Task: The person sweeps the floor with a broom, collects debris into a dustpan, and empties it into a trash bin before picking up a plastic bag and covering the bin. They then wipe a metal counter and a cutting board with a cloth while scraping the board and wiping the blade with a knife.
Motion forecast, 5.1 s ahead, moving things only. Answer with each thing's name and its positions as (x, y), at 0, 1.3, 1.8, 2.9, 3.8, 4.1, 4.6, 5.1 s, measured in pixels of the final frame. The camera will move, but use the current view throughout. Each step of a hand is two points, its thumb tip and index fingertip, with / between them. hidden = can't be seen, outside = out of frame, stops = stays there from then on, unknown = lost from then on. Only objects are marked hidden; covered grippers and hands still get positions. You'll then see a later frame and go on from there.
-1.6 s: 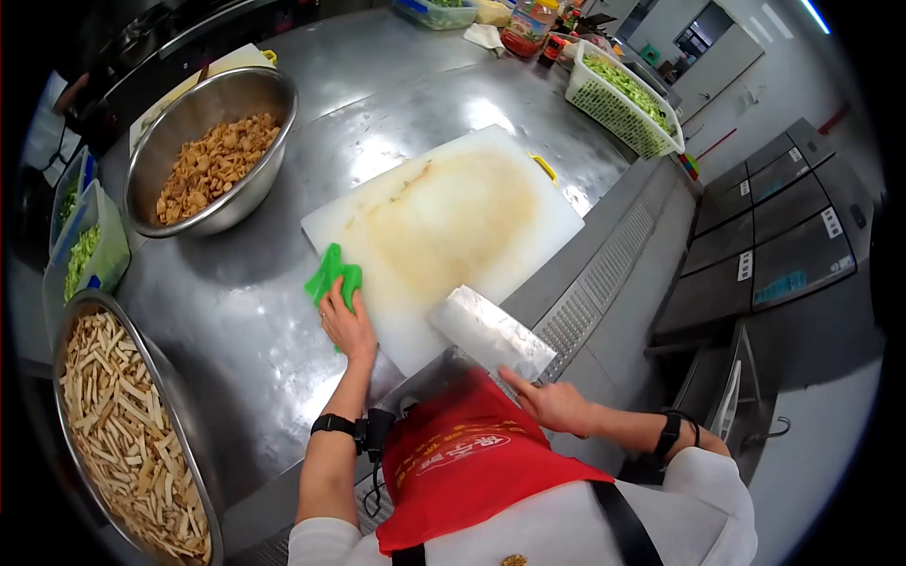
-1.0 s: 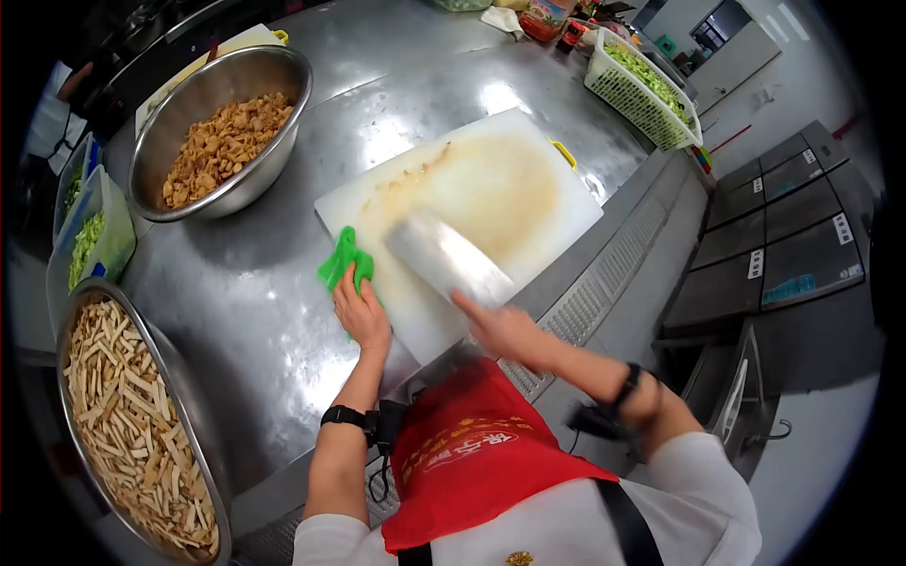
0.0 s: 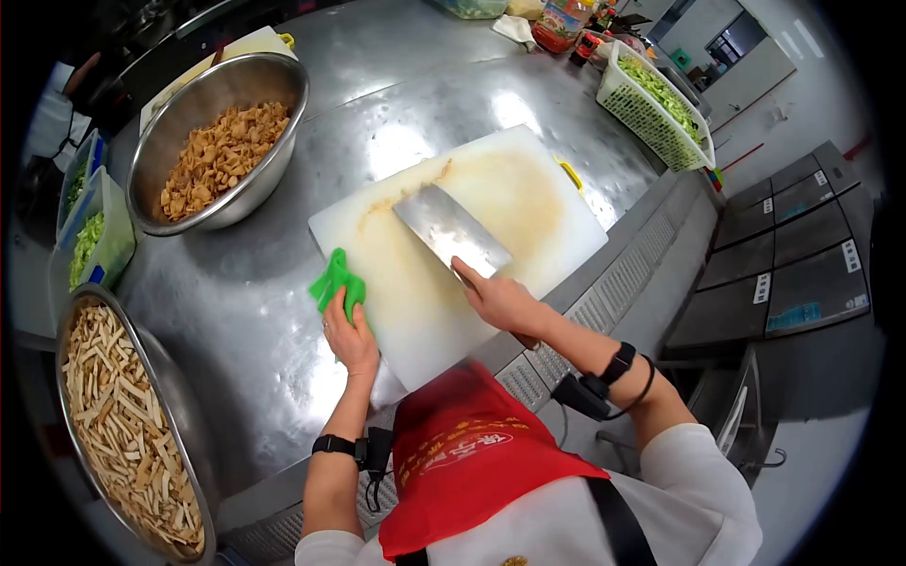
green cleaning cloth: (337, 282) (425, 179) (423, 210) (382, 154) (427, 145) (420, 152) (425, 149) (473, 143)
cleaver with wooden handle: (454, 236) (554, 208) (549, 209) (532, 197) (594, 236) (502, 159) (506, 160) (574, 190)
left hand: (357, 307)/(342, 290) (434, 190)/(427, 182) (422, 195)/(409, 186) (383, 148)/(373, 147) (423, 131)/(414, 133) (417, 140)/(416, 144) (422, 139)/(422, 142) (465, 161)/(469, 144)
right hand: (477, 300)/(466, 266) (584, 259)/(574, 231) (579, 259)/(569, 231) (576, 238)/(556, 218) (631, 276)/(615, 253) (544, 210)/(529, 187) (545, 211)/(530, 188) (596, 240)/(589, 214)

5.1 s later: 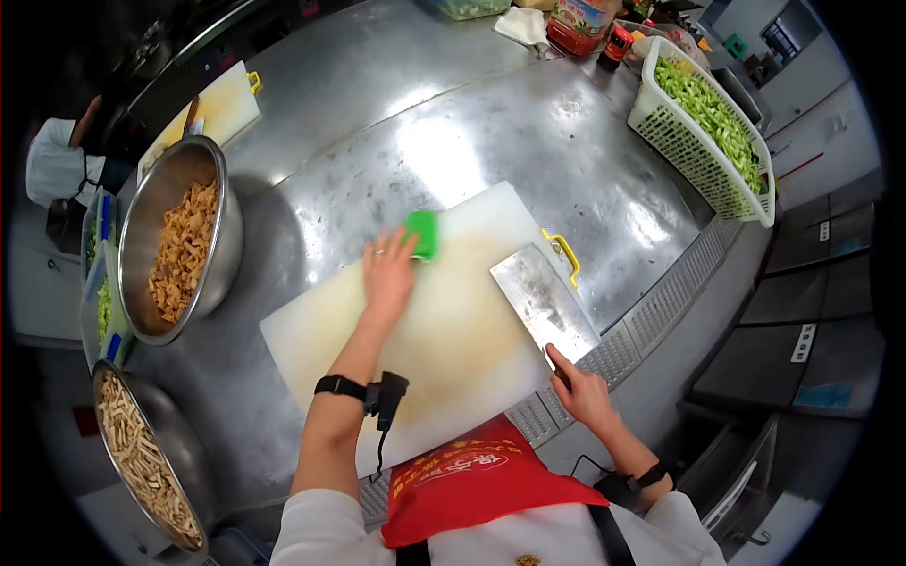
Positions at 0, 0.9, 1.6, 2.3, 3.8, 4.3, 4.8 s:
green cleaning cloth: (416, 238) (446, 253) (292, 431) (280, 488) (237, 444) (228, 476) (247, 475)
cleaver with wooden handle: (545, 307) (580, 292) (487, 328) (254, 500) (281, 479) (230, 456) (221, 470)
left hand: (405, 264)/(411, 240) (443, 286)/(443, 263) (293, 445)/(284, 426) (280, 499)/(264, 486) (250, 455)/(237, 448) (220, 480)/(218, 471) (262, 487)/(239, 475)
right hand: (557, 379)/(555, 347) (582, 371)/(590, 337) (524, 406)/(538, 383) (326, 519)/(312, 510) (335, 495)/(322, 491) (297, 497)/(290, 492) (275, 492)/(282, 499)

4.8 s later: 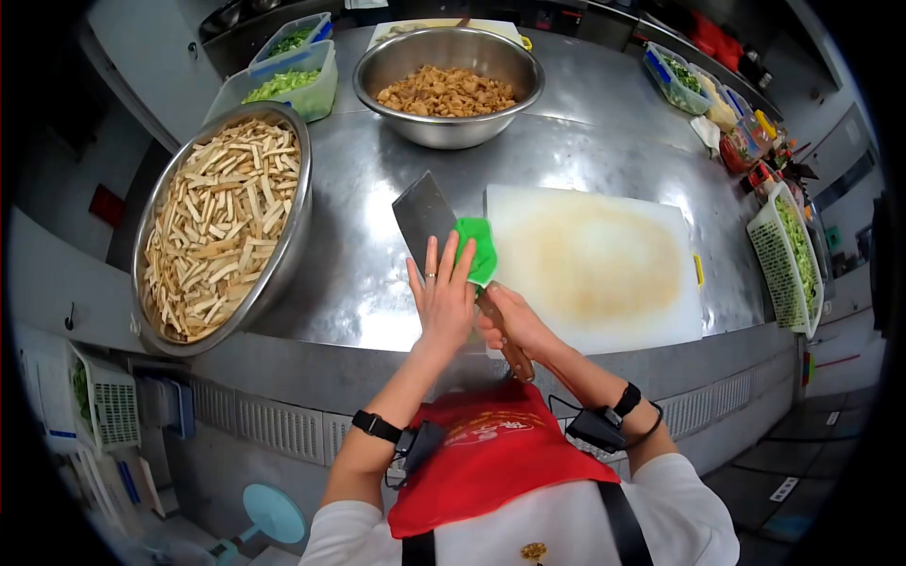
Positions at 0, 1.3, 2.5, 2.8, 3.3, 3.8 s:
green cleaning cloth: (474, 252) (428, 217) (453, 209) (394, 313) (375, 171) (455, 314)
cleaver with wooden handle: (435, 233) (474, 294) (633, 257) (628, 257) (648, 272) (646, 249)
left hand: (463, 281)/(470, 245) (422, 228)/(418, 213) (463, 228)/(464, 210) (400, 324)/(405, 301) (390, 173)/(379, 162) (455, 333)/(468, 319)
right hand: (491, 285)/(482, 302) (522, 330)/(518, 349) (658, 301)/(645, 314) (652, 304)/(639, 318) (670, 316)/(656, 329) (650, 309)/(644, 304)

